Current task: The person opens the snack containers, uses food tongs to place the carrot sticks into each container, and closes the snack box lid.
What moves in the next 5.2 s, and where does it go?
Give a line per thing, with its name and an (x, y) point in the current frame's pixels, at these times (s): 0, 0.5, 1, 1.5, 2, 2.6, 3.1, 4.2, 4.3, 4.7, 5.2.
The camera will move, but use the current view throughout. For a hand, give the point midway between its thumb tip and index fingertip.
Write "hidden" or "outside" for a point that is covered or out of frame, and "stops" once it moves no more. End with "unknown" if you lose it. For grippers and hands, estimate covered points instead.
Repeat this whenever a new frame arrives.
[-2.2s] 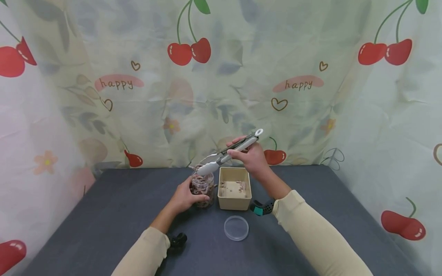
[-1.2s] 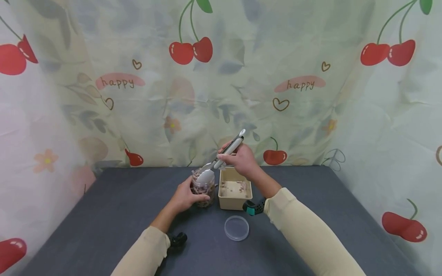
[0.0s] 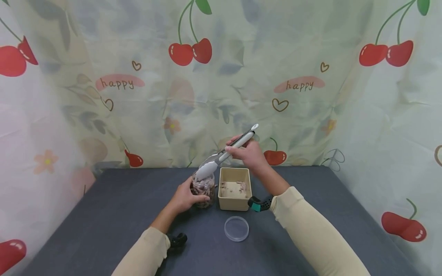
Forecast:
metal food tongs: (225, 154) (226, 156) (226, 156) (227, 156) (226, 157) (231, 155) (223, 161) (226, 160) (228, 159) (237, 155) (253, 150)
right hand: (228, 146) (227, 149) (226, 151) (225, 152) (225, 153) (231, 151) (223, 157) (225, 157) (227, 156) (237, 151) (252, 145)

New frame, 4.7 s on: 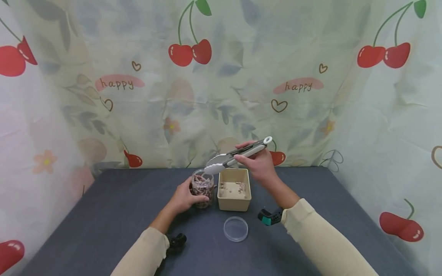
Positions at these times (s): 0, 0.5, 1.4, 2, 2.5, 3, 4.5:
metal food tongs: (237, 156) (252, 150) (283, 156) (292, 168) (294, 174) (296, 179) (299, 195)
right hand: (237, 151) (252, 146) (281, 150) (291, 162) (293, 168) (304, 172) (308, 203)

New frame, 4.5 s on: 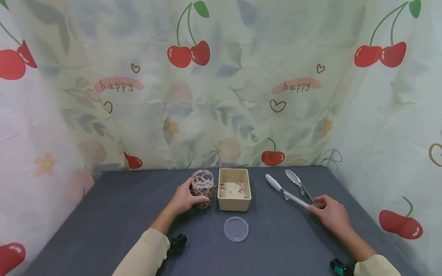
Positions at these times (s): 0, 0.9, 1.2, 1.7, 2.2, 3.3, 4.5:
round clear plastic lid: (235, 228) (235, 228) (235, 228) (235, 228) (235, 228) (236, 228) (230, 208)
right hand: (307, 202) (303, 204) (293, 197) (276, 196) (249, 206) (232, 228) (227, 210)

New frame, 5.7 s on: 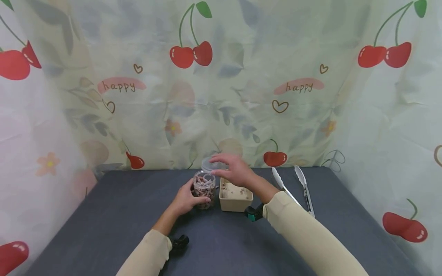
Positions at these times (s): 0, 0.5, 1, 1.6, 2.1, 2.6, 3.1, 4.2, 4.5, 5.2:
round clear plastic lid: (215, 164) (207, 175) (204, 178) stops
right hand: (211, 167) (205, 175) (202, 179) (203, 181) (203, 182) (202, 182) (204, 180) (203, 181) (205, 180) (207, 180)

